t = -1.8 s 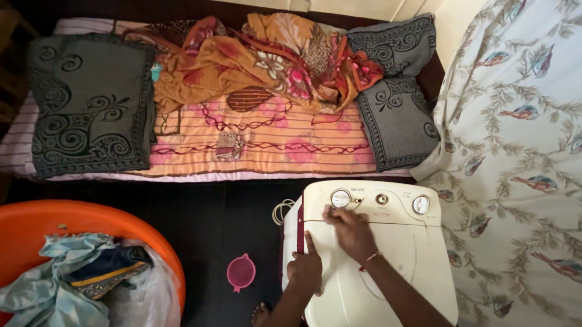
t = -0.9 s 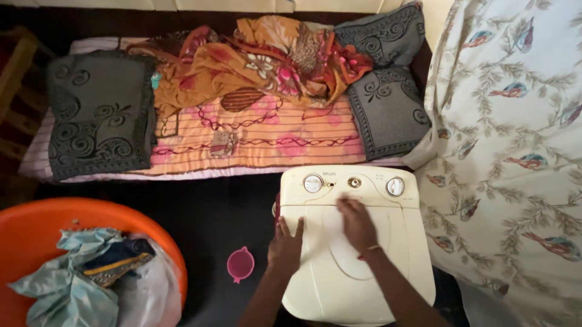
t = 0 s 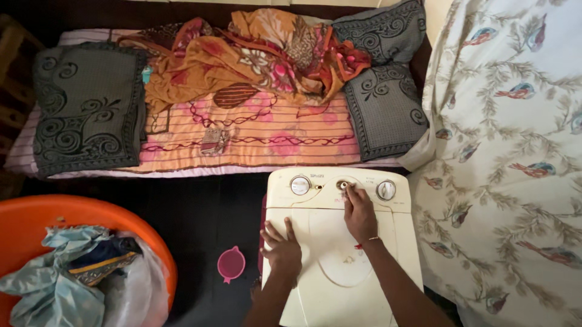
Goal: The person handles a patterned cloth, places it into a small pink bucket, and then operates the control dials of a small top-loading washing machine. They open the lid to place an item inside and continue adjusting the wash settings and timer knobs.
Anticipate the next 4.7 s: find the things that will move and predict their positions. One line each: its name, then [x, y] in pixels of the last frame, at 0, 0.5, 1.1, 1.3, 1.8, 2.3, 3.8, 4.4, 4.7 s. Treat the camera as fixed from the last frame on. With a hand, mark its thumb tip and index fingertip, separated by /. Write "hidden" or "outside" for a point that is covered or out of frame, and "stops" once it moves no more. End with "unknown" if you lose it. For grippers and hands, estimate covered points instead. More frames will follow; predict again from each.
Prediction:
small patterned wiping cloth: [347, 189] [342, 185] [342, 185] [342, 185] [369, 195] [346, 180] [339, 182] [343, 184] [343, 185]
left hand: [293, 280]/[283, 221] [297, 285]/[282, 218] [294, 286]/[282, 219] [294, 286]/[282, 218] [295, 286]/[283, 219] [310, 248]/[313, 219] stops
right hand: [348, 200]/[347, 187] [340, 195]/[336, 188] [345, 195]/[337, 188] [349, 196]/[340, 189] [379, 196]/[372, 188] [351, 177]/[348, 175] [338, 187]/[340, 184] [345, 191]/[340, 189] [348, 193]/[341, 190]

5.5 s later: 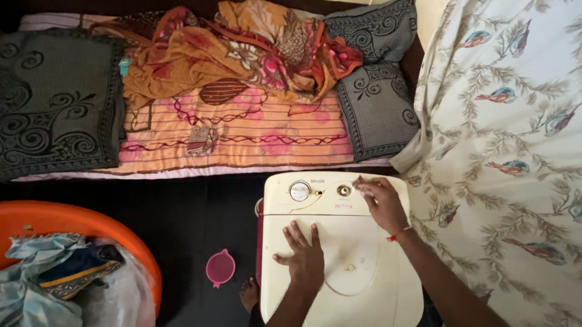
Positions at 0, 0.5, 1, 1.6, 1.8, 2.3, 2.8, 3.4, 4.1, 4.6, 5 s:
small patterned wiping cloth: [362, 185] [349, 183] [352, 187] [346, 190] [348, 190] [342, 165] [359, 171] [379, 178] [365, 197] [387, 223] [390, 229]
left hand: [314, 262]/[313, 226] [312, 255]/[313, 223] [314, 252]/[313, 222] [315, 254]/[314, 223] [315, 254]/[315, 223] [316, 251]/[314, 223] [315, 253]/[312, 227] [307, 260]/[309, 224] [314, 290]/[311, 225] [312, 284]/[311, 221] [311, 275]/[298, 227]
right hand: [364, 194]/[357, 186] [353, 187]/[348, 175] [351, 189]/[354, 181] [351, 191]/[341, 190] [353, 192]/[342, 188] [333, 186]/[336, 166] [260, 186]/[267, 172] [379, 182]/[378, 171] [361, 206]/[362, 192] [385, 232]/[380, 229] [390, 244]/[383, 225]

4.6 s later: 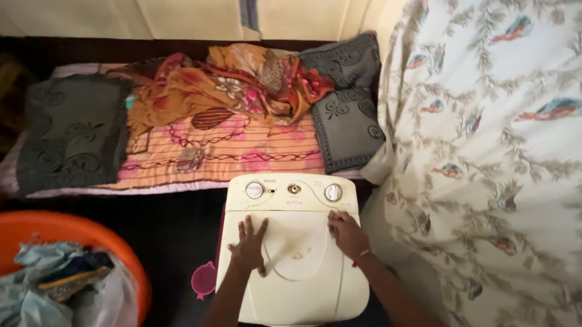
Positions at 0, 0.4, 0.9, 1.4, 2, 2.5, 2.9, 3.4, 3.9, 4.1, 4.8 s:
small patterned wiping cloth: [334, 218] [338, 223] [268, 204] [352, 220] [311, 213] [313, 247] [283, 219] [301, 222] [299, 215] [344, 234] [340, 218]
left hand: [266, 278]/[266, 219] [270, 273]/[258, 227] [256, 281]/[258, 229] [248, 287]/[250, 228] [251, 289]/[255, 227] [250, 288]/[251, 227] [250, 287]/[254, 226] [251, 287]/[251, 225] [248, 287]/[244, 223] [247, 288]/[246, 224] [247, 284]/[244, 223]
right hand: [333, 226]/[328, 224] [338, 238]/[331, 219] [268, 224]/[261, 207] [346, 234]/[350, 218] [299, 229]/[307, 206] [295, 277]/[308, 243] [269, 244]/[276, 219] [285, 248]/[292, 223] [292, 237]/[291, 218] [338, 252]/[339, 231] [336, 230]/[336, 217]

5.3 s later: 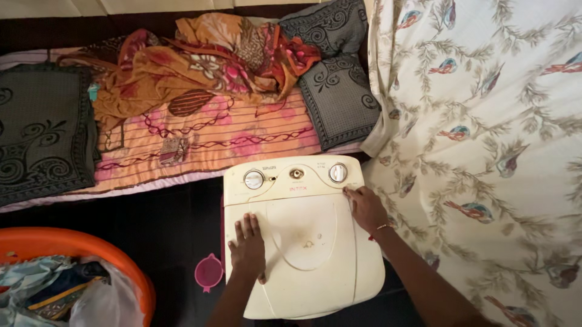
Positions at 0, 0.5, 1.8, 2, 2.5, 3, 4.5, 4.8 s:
small patterned wiping cloth: [350, 193] [358, 209] [341, 202] [317, 267] [370, 193] [383, 239] [345, 192] [372, 219]
left hand: [262, 280]/[251, 215] [263, 274]/[252, 215] [262, 278]/[251, 218] [261, 280]/[251, 217] [263, 277]/[251, 216] [263, 278]/[251, 216] [267, 280]/[252, 215] [317, 258]/[303, 219]
right hand: [354, 198]/[347, 191] [356, 209]/[369, 218] [351, 210]/[337, 201] [326, 265]/[319, 261] [368, 201]/[367, 193] [383, 243]/[385, 242] [345, 202]/[337, 193] [371, 224]/[368, 215]

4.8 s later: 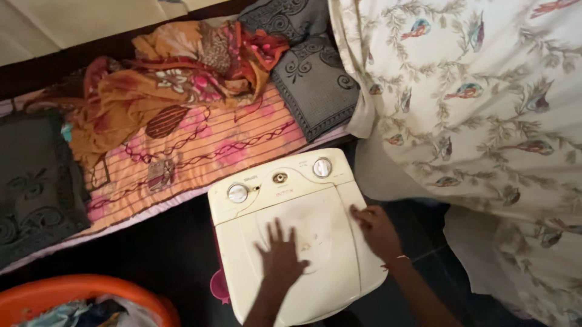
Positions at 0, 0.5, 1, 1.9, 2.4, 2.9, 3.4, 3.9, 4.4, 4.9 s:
small patterned wiping cloth: [358, 214] [364, 209] [357, 197] [342, 164] [344, 183] [368, 227] [362, 208] [347, 176] [373, 237] [328, 187]
left hand: [310, 265]/[290, 228] [353, 226]/[347, 207] [354, 224]/[348, 206] [354, 223]/[347, 205] [355, 223]/[349, 204] [355, 222]/[349, 204] [358, 220]/[351, 201] [357, 223]/[351, 205] [357, 222]/[350, 204] [331, 223]/[329, 213]
right hand: [358, 220]/[353, 211] [367, 212]/[361, 206] [358, 202]/[355, 194] [340, 165]/[340, 165] [349, 185]/[342, 184] [367, 222]/[369, 230] [362, 211]/[360, 204] [347, 171]/[350, 182] [372, 233]/[378, 245] [331, 196]/[327, 187]

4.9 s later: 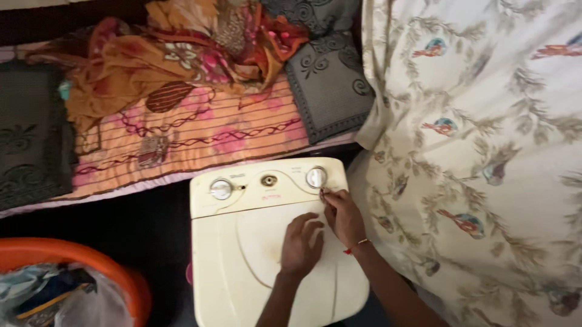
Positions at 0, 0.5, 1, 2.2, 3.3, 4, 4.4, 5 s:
small patterned wiping cloth: [325, 194] [274, 162] [207, 165] [332, 182] [310, 166] [316, 190] [315, 165] [324, 192]
left hand: [320, 235]/[320, 224] [246, 240]/[245, 229] stops
right hand: [326, 205]/[324, 194] [272, 172]/[273, 162] [203, 174]/[201, 176] [331, 192]/[331, 178] [308, 175]/[307, 166] [314, 202]/[309, 193] [324, 172]/[317, 162] [322, 196]/[321, 197]

